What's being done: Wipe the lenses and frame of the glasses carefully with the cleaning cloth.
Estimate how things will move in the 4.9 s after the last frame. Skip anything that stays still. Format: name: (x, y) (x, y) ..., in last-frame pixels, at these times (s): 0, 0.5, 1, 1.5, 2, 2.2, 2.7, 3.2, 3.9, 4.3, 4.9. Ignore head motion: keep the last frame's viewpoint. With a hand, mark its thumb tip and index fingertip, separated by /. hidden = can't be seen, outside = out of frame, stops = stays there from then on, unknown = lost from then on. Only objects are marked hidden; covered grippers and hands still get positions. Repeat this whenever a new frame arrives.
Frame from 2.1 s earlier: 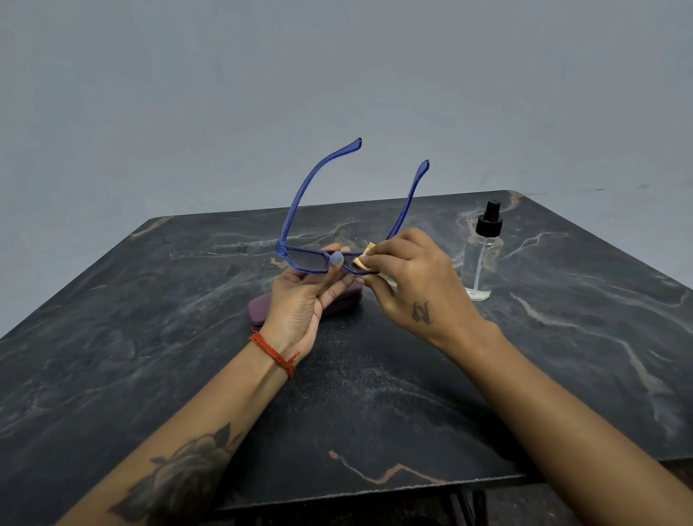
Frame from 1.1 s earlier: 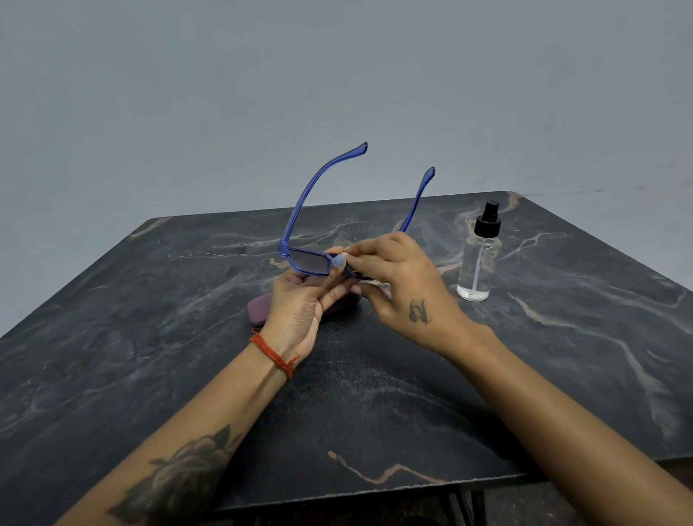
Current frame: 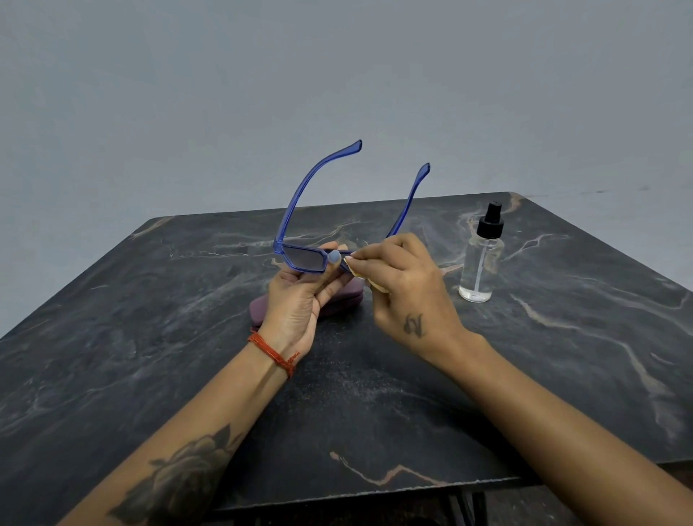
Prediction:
yellow cleaning cloth: (374, 282) (372, 259) (373, 260) (375, 256) (379, 251) (395, 235) (388, 240) (375, 245) (359, 260) (355, 251) (352, 259)
right hand: (378, 278)/(352, 261) (390, 258)/(372, 263) (378, 275)/(349, 255) (391, 269)/(381, 267) (382, 253)/(366, 238) (406, 238)/(399, 229) (396, 237)/(391, 225) (374, 249)/(385, 241) (389, 269)/(361, 264) (382, 263)/(356, 252) (385, 267)/(356, 257)

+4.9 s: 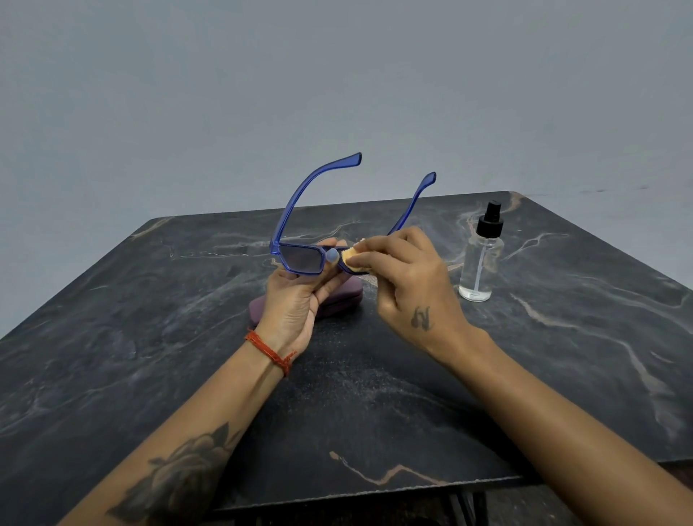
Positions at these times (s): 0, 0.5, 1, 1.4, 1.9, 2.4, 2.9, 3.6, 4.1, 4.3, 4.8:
blue-framed sunglasses: (326, 252) (323, 249) (327, 250) (322, 248) (322, 248) (325, 250) (324, 249) (321, 245) (326, 236) stops
yellow cleaning cloth: (351, 258) (354, 259) (364, 242) (365, 257) (372, 254) (359, 257) (357, 256) (360, 253) (384, 239) (381, 227) (357, 240)
right hand: (384, 266)/(355, 256) (376, 265)/(358, 260) (378, 243)/(363, 242) (389, 271)/(369, 263) (393, 265)/(368, 261) (378, 268)/(350, 256) (384, 270)/(353, 259) (372, 269)/(359, 252) (385, 237)/(374, 229) (385, 235)/(386, 224) (380, 257)/(361, 246)

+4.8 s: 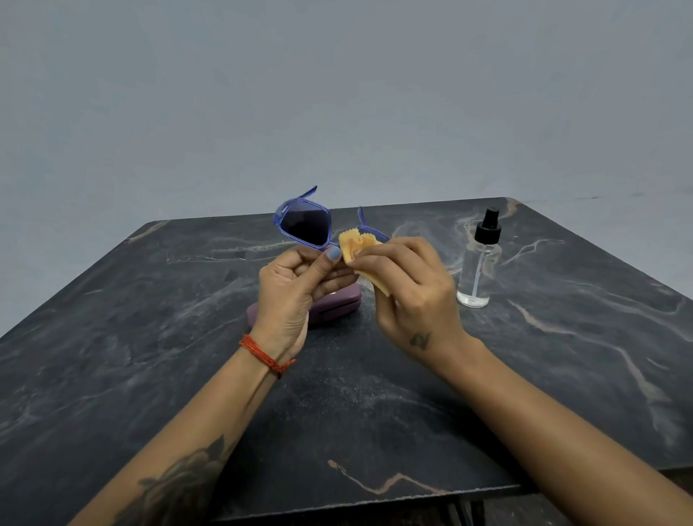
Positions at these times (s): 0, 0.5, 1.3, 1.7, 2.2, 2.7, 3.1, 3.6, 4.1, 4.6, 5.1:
yellow cleaning cloth: (357, 246) (351, 245) (354, 236) (369, 238) (350, 240) (359, 233) (353, 246) (345, 248) (365, 242) (347, 245) (361, 254)
left hand: (337, 254)/(334, 261) (339, 254)/(339, 261) (335, 251)/(336, 259) (331, 249)/(332, 261) (328, 248)/(330, 262) (329, 249)/(329, 259) (326, 249)/(326, 262) (328, 246)/(327, 263) (331, 251)/(332, 261) (328, 251)/(330, 262) (324, 248)/(325, 260)
right hand: (380, 263)/(361, 252) (375, 248)/(358, 228) (373, 249)/(350, 227) (396, 239)/(374, 235) (368, 253)/(348, 242) (392, 243)/(367, 224) (377, 253)/(352, 245) (365, 257)/(342, 246) (398, 242)/(374, 228) (372, 253)/(347, 236) (386, 249)/(370, 240)

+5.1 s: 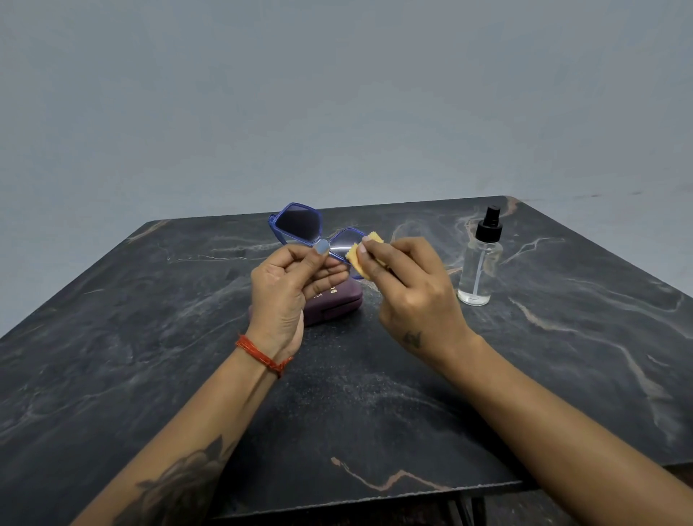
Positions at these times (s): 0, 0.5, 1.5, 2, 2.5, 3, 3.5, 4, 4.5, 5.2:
yellow cleaning cloth: (363, 253) (351, 244) (362, 254) (395, 229) (366, 232) (351, 246) (341, 242) (366, 232) (350, 245) (336, 243)
right hand: (387, 247)/(371, 239) (391, 243)/(365, 226) (395, 248)/(375, 236) (398, 223)/(399, 216) (374, 233)/(360, 215) (365, 251)/(357, 243) (354, 249)/(347, 235) (373, 234)/(367, 215) (359, 250)/(355, 245) (350, 253)/(339, 240)

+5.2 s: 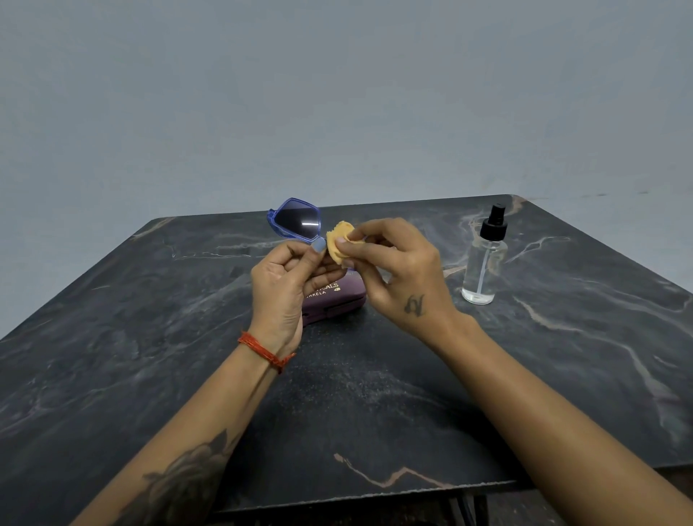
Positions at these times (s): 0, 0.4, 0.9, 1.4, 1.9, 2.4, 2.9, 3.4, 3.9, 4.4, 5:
yellow cleaning cloth: (340, 241) (363, 223) (347, 247) (343, 227) (356, 240) (338, 233) (358, 218) (337, 234) (359, 239) (370, 224) (409, 220)
right hand: (354, 250)/(343, 237) (382, 234)/(371, 218) (371, 251)/(353, 250) (370, 237)/(349, 222) (383, 246)/(364, 242) (362, 248)/(339, 234) (385, 233)/(361, 214) (360, 246)/(338, 233) (375, 248)/(360, 245) (387, 219)/(386, 181) (409, 223)/(404, 199)

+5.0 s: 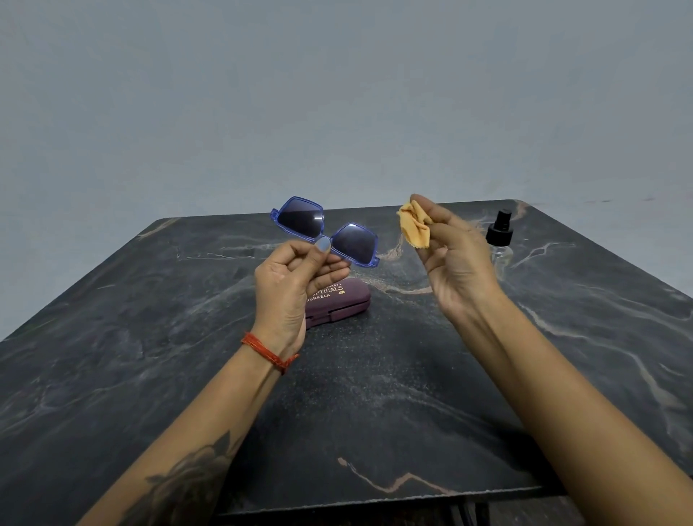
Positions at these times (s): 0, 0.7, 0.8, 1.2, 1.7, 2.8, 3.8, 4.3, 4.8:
yellow cleaning cloth: (415, 224) (372, 225) (361, 234) (360, 245) (345, 250) (364, 255) (369, 263) (353, 243) (369, 264)
right hand: (415, 227)/(411, 203) (363, 228)/(373, 211) (359, 237)/(367, 218) (372, 241)/(367, 227) (353, 245)/(355, 237) (381, 254)/(373, 245) (379, 257)/(372, 254) (369, 238)/(360, 226) (375, 256)/(377, 260)

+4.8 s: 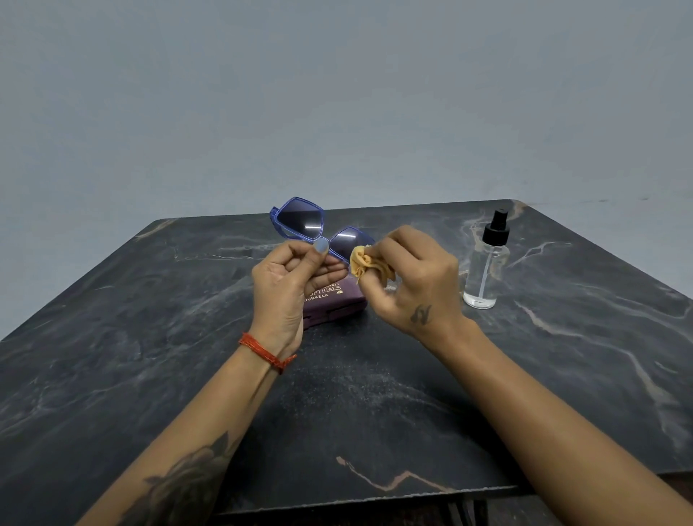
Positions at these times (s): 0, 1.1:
yellow cleaning cloth: (367, 264) (343, 258)
right hand: (373, 255)/(375, 260) (356, 242)/(346, 239)

